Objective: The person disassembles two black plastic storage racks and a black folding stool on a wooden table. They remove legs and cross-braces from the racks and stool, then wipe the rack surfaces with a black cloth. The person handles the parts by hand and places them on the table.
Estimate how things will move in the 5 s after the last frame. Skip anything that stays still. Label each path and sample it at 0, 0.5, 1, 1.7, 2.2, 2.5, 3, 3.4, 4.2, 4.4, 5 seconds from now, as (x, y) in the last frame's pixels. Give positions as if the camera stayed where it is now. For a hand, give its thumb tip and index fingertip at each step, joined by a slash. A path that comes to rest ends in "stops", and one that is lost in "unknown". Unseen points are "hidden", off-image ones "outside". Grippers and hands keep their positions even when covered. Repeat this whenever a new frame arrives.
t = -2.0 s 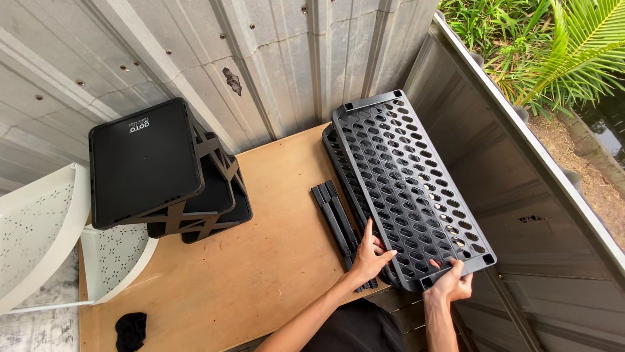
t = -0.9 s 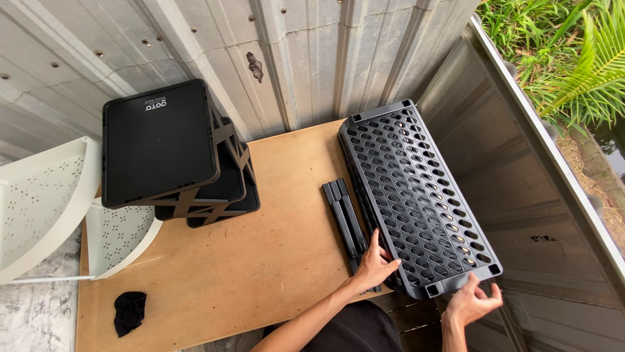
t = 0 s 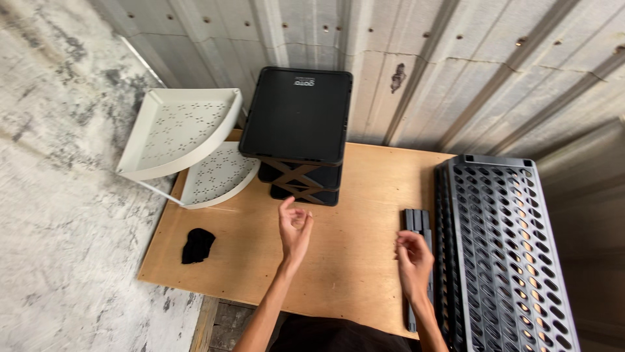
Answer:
black square panel with GOTO logo: (298, 113) (298, 113) (294, 122) (311, 195) (311, 198) (311, 197) (313, 199) (315, 198) (296, 205) (298, 202) (298, 208)
black tiered shoe rack body: (303, 174) (300, 176) (300, 187) (317, 261) (316, 264) (324, 258) (327, 262) (325, 265) (316, 266) (317, 265) (312, 274)
black X-shaped cross-brace: (294, 173) (294, 174) (293, 182) (315, 264) (317, 265) (321, 265) (327, 264) (331, 264) (317, 265) (319, 264) (305, 273)
left hand: (311, 214)/(295, 198) (308, 180)/(276, 158) (310, 186)/(292, 170) (335, 262)/(322, 246) (327, 276)/(306, 276) (311, 259)/(333, 240) (326, 257)/(340, 247) (317, 265)/(314, 243) (265, 259)/(277, 249) (266, 259)/(277, 249) (271, 256)/(239, 235)
right hand: (399, 244)/(396, 235) (345, 159)/(340, 152) (337, 154)/(330, 148) (370, 232)/(357, 222) (361, 262)/(356, 245) (330, 262)/(329, 252) (323, 258)/(322, 253) (322, 264)/(322, 255) (306, 273)/(316, 254) (305, 277)/(316, 257) (391, 265)/(379, 229)

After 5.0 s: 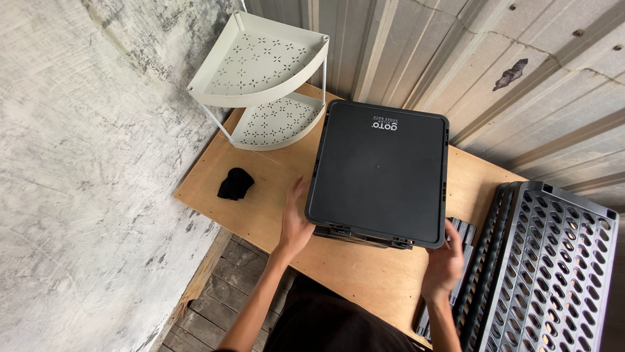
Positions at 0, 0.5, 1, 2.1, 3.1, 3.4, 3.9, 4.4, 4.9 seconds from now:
black square panel with GOTO logo: (379, 170) (381, 162) (394, 168) (401, 176) (398, 175) (398, 175) (398, 174) (393, 161) (415, 162)
black tiered shoe rack body: (365, 240) (362, 232) (364, 234) (375, 237) (368, 239) (370, 239) (375, 239) (375, 230) (385, 230)
black X-shaped cross-brace: hidden hidden (345, 216) (364, 238) (360, 236) (362, 235) (363, 234) (366, 227) (380, 233)
left hand: (322, 207)/(300, 175) (336, 152)/(326, 126) (375, 225)/(336, 190) (387, 237)/(373, 222) (365, 245)/(346, 203) (329, 203)/(335, 201) (337, 196)/(342, 199) (326, 187)/(324, 174) (348, 191)/(356, 193)
right hand: (452, 261)/(443, 221) (447, 213)/(449, 187) (463, 133)/(457, 125) (426, 247)/(403, 243) (387, 243)/(393, 229) (348, 239)/(354, 225) (345, 232)/(347, 223) (343, 230)/(347, 221) (404, 246)/(414, 207)

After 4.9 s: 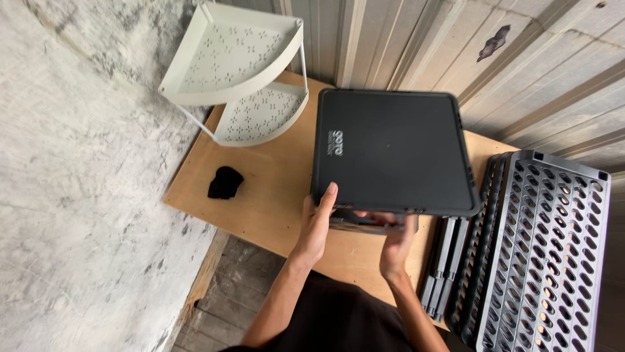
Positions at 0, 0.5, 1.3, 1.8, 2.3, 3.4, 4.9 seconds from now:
black square panel with GOTO logo: (393, 150) (401, 138) (405, 151) (385, 160) (386, 171) (399, 177) (576, 208)
black tiered shoe rack body: (371, 221) (364, 216) (359, 217) (354, 232) (352, 237) (325, 174) (346, 186)
black X-shaped cross-brace: (366, 224) (363, 227) hidden hidden hidden hidden (406, 177)
left hand: (329, 186)/(339, 186) (323, 174)/(345, 176) (335, 139)/(332, 130) (314, 186)/(309, 184) (335, 184)/(327, 162) (347, 208)/(335, 195) (292, 188)/(299, 184)
right hand: (390, 235)/(398, 194) (438, 187)/(440, 178) (454, 188)/(456, 190) (448, 152)/(450, 131) (471, 206)/(447, 182) (357, 233)/(348, 246) (501, 286)/(503, 277)

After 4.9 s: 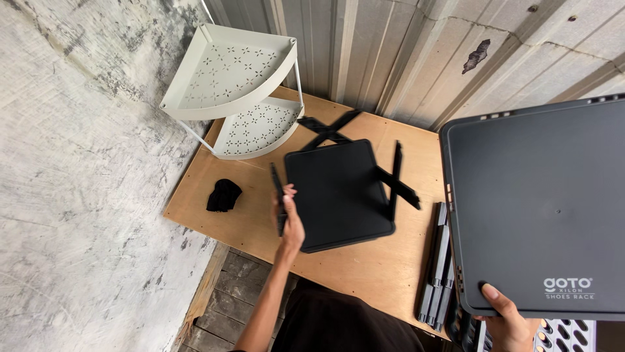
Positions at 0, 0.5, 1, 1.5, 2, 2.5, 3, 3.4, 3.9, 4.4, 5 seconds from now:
black square panel with GOTO logo: (557, 210) (458, 210) (416, 219) (406, 177) (387, 219) (375, 246) (373, 252) (376, 254) (382, 248) stops
black tiered shoe rack body: (338, 194) (282, 186) (275, 181) (276, 180) (274, 180) (278, 184) (278, 183) (278, 183) (282, 181) stops
black X-shaped cross-brace: (279, 198) (219, 205) (225, 210) (227, 207) (227, 210) (241, 221) (249, 223) (257, 226) (270, 225) (269, 222) (278, 223)
black X-shaped cross-brace: (328, 132) (245, 132) (230, 136) (230, 135) (227, 136) (226, 145) (227, 146) (226, 150) (231, 150) stops
black X-shaped cross-brace: (395, 184) (319, 151) (308, 139) (308, 136) (305, 138) (307, 137) (309, 135) (308, 134) (311, 132) stops
left hand: (286, 197)/(293, 192) (229, 206)/(236, 199) (233, 207)/(234, 201) (237, 204)/(236, 199) (241, 204)/(242, 206) (262, 211)/(251, 213) (281, 231)/(241, 206) (288, 237)/(249, 211) (294, 239)/(248, 208) (271, 227)/(243, 204) (269, 230)/(242, 202)
right hand: (489, 288)/(491, 280) (414, 262)/(413, 271) (379, 252)/(376, 266) (371, 195)/(368, 203) (349, 238)/(343, 249) (337, 267)/(334, 276) (336, 275)/(328, 279) (339, 277)/(330, 280) (345, 268)/(336, 272) (248, 225)/(257, 222) (258, 227)/(265, 226)

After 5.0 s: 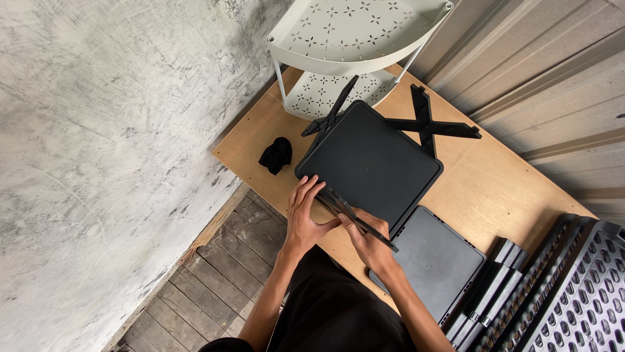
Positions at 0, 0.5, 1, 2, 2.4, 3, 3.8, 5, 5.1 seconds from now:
black X-shaped cross-brace: (357, 219) (361, 221) (376, 209) (472, 250) (438, 260) (429, 255) (424, 274) (419, 276) (419, 276)
left hand: (343, 221)/(325, 182) (356, 220)/(331, 204) (359, 217)/(344, 202) (355, 225)/(344, 214) (348, 224)/(336, 219) (394, 270)/(388, 250) (391, 273)/(383, 275) (332, 148)/(313, 148) (330, 148)/(312, 152)
right hand: (339, 217)/(342, 216) (363, 233)/(371, 216) (373, 225)/(378, 221) (454, 275)/(452, 282) (434, 290)/(434, 299) (431, 290)/(433, 279) (426, 307)/(432, 297) (341, 157)/(353, 127) (321, 140)/(343, 105)

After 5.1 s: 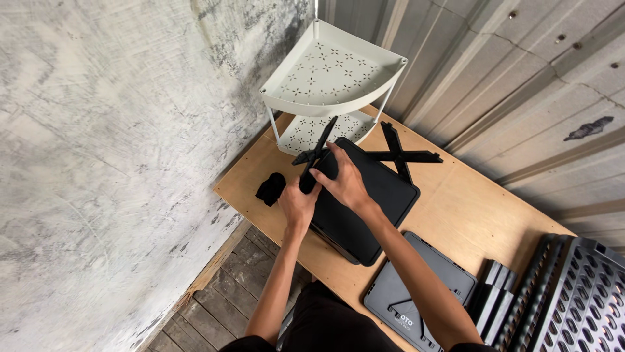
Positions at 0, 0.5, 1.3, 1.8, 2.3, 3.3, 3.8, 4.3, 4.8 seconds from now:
black X-shaped cross-brace: (316, 154) (319, 152) (337, 155) (473, 293) (428, 306) (430, 300) stops
left hand: (321, 180)/(305, 184) (319, 178)/(305, 184) (320, 180)/(307, 176) (324, 180)/(311, 176) (328, 182)/(314, 179) (336, 186)/(321, 170) (403, 184)/(376, 145) (404, 182)/(370, 142) (406, 182)/(367, 140)
right hand: (311, 172)/(330, 142) (305, 159)/(319, 148) (320, 164)/(331, 140) (463, 290)/(452, 271) (422, 305)/(427, 311) (439, 289)/(448, 299) (408, 171)/(415, 159) (399, 157)/(396, 160) (415, 149)/(406, 156)

